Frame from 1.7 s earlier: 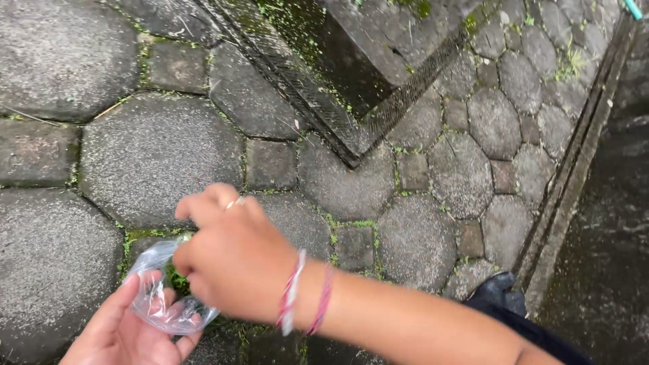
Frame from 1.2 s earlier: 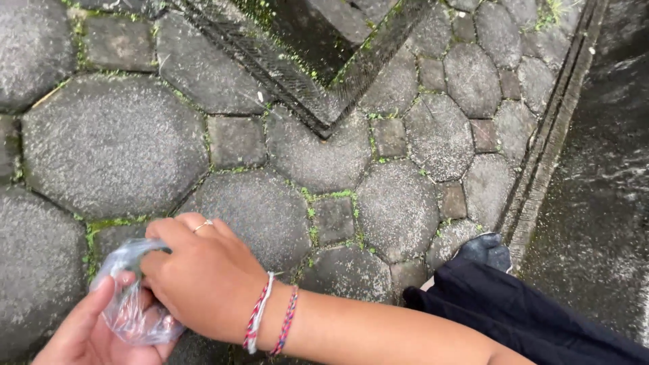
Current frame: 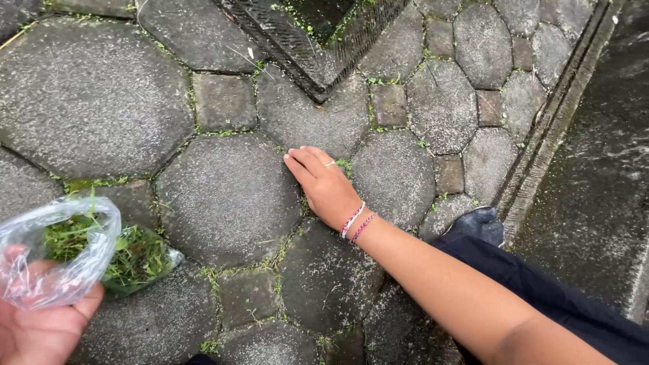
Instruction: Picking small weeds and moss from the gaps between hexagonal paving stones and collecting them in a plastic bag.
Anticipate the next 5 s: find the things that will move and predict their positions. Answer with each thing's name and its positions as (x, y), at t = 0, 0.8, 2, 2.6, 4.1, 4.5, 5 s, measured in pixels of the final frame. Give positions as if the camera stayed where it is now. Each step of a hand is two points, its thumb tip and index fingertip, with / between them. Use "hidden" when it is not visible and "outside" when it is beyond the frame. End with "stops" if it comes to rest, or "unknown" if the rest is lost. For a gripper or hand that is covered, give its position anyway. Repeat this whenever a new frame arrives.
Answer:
clear plastic bag of weeds: (86, 251) (85, 248) (115, 220) (163, 82) (129, 277) (252, 296) (269, 309)
left hand: outside/(14, 255) (5, 256)/(16, 271) (42, 206)/(65, 210) (133, 26)/(171, 44) (86, 231)/(101, 240) (217, 270)/(235, 278) (238, 284)/(251, 290)
right hand: (308, 177)/(286, 157) (309, 171)/(304, 176) (151, 160)/(153, 162) (196, 99)/(186, 91) (374, 208)/(368, 182) (362, 192)/(362, 188) (369, 195)/(361, 194)

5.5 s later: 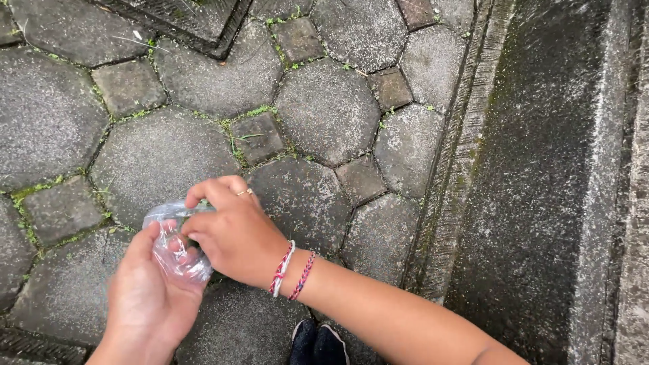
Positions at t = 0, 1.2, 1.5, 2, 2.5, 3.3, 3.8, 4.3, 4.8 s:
clear plastic bag of weeds: (175, 243) (136, 253) (139, 251) (137, 254) (136, 255) (134, 259) (159, 254) (169, 254) (171, 249)
left hand: (159, 223)/(168, 223) (98, 244)/(95, 247) (96, 247)/(97, 250) (87, 249)/(88, 252) (91, 248)/(92, 251) (111, 250)/(114, 251) (121, 247)/(127, 250) (123, 248)/(126, 251) (128, 246)/(133, 244)
right hand: (192, 233)/(186, 236) (232, 192)/(227, 191) (233, 205)/(228, 204) (218, 212)/(215, 210) (222, 204)/(221, 204) (136, 234)/(140, 230) (158, 207)/(161, 206) (262, 115)/(285, 120) (252, 107)/(269, 113)

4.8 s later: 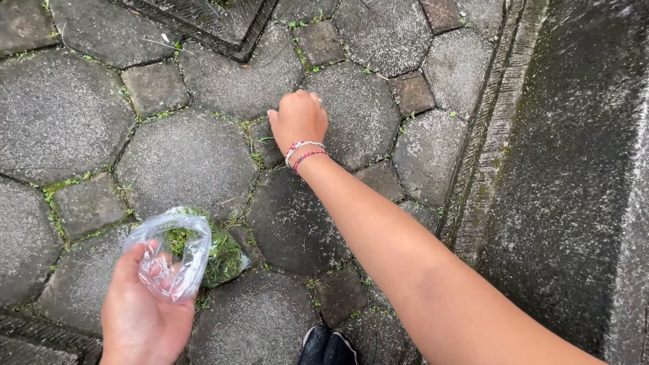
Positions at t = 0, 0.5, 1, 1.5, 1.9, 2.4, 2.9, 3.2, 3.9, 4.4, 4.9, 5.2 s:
clear plastic bag of weeds: (186, 251) (185, 254) (184, 250) (206, 226) (198, 243) (201, 242) (203, 244) (206, 242) (204, 246) (203, 243) (182, 249) (178, 255)
left hand: (144, 247)/(149, 245) (141, 248)/(148, 247) (149, 245)/(155, 238) (170, 220)/(176, 221) (149, 240)/(166, 234) (157, 240)/(167, 239) (161, 238)/(171, 239) (166, 235)/(175, 238) (164, 241)/(172, 241) (167, 237)/(173, 234) (170, 241)/(172, 236) (173, 244)/(168, 239)
right hand: (270, 112)/(286, 118) (294, 120)/(286, 120) (244, 129)/(247, 144) (293, 103)/(285, 104) (368, 73)/(371, 63) (370, 63)/(368, 73) (324, 67)/(328, 79) (327, 65)/(327, 75) (318, 69)/(322, 74) (263, 89)/(279, 107) (188, 243)/(199, 245) (189, 240)/(199, 214)

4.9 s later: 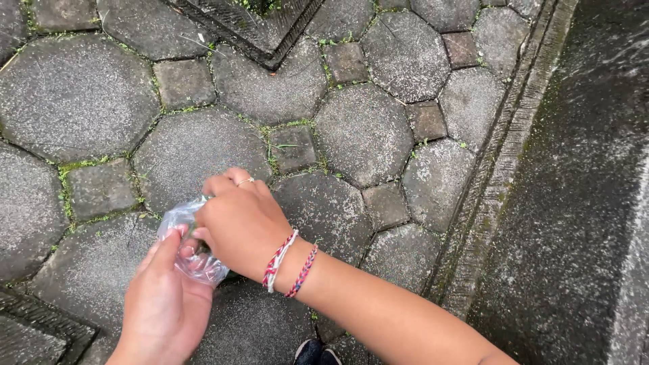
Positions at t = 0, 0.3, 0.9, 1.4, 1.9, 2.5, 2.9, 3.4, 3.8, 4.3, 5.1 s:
clear plastic bag of weeds: (189, 241) (186, 247) (232, 233) (225, 225) (237, 245) (243, 243) (243, 243) (246, 242) (243, 240) stops
left hand: (179, 232)/(181, 227) (184, 235)/(179, 229) (196, 231)/(212, 228) (189, 222)/(197, 219) (201, 239)/(222, 226) (208, 238)/(225, 229) (207, 238)/(225, 226) (212, 237)/(229, 228) (210, 236)/(224, 230) stops
right hand: (196, 236)/(206, 239) (200, 233)/(213, 208) (243, 195)/(258, 200) (310, 83)/(304, 87) (328, 46)/(332, 35) (324, 43)/(320, 50) (345, 34)/(341, 35) (334, 41)/(337, 53) (347, 46)/(337, 46) (379, 43)/(381, 34) (355, 43)/(349, 41)

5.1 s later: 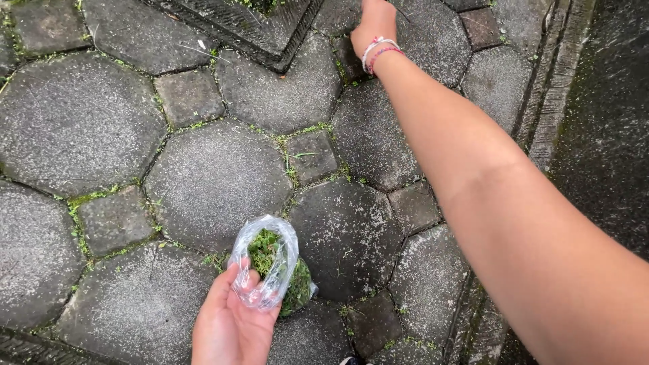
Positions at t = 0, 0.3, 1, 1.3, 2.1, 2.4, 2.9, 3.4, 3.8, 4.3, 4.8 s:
clear plastic bag of weeds: (270, 264) (267, 262) (268, 263) (257, 252) (227, 249) (228, 250) (225, 256) (200, 276) (187, 300) (190, 301) (184, 306)
left hand: (234, 264)/(249, 251) (233, 263)/(249, 251) (235, 267)/(248, 253) (220, 257)/(239, 236) (181, 257)/(192, 236) (185, 257)/(194, 246) (183, 264)/(196, 247) (166, 287)/(176, 279) (148, 310)/(165, 285) (151, 308)/(168, 283) (142, 315)/(164, 286)
right hand: (367, 30)/(360, 28) (354, 63)/(356, 62) (366, 80)/(356, 63) (294, 99)/(297, 93) (329, 62)/(321, 57) (339, 60)/(332, 58) (333, 63)/(330, 68) (208, 285)/(207, 278) (313, 124)/(311, 123) (319, 118)/(326, 130) (322, 113)/(321, 127)

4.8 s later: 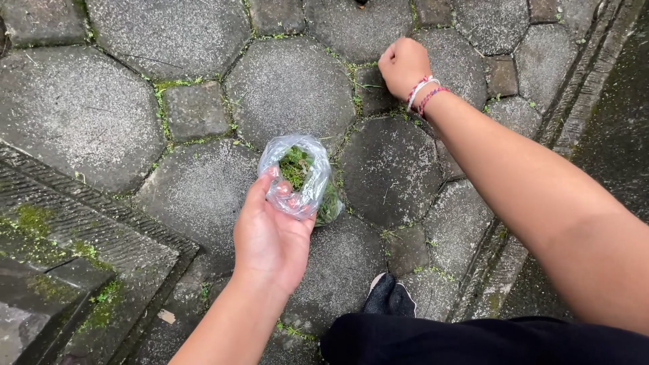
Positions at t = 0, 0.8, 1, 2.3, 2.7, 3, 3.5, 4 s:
clear plastic bag of weeds: (298, 177) (304, 175) (310, 169) (300, 191) stops
left hand: (269, 175)/(278, 161) (278, 172)/(288, 159) (285, 162)/(291, 151) (265, 187)/(271, 171) (266, 185)/(270, 172) (267, 185)/(271, 172) (270, 186)/(275, 171) (272, 188)/(277, 174)
right hand: (393, 55)/(391, 67) (345, 65)/(342, 59) (306, 106)/(304, 97) (352, 110)/(354, 111) (358, 111)/(356, 113) (356, 120)/(351, 109) (353, 112)/(354, 113) (354, 105)/(356, 109)

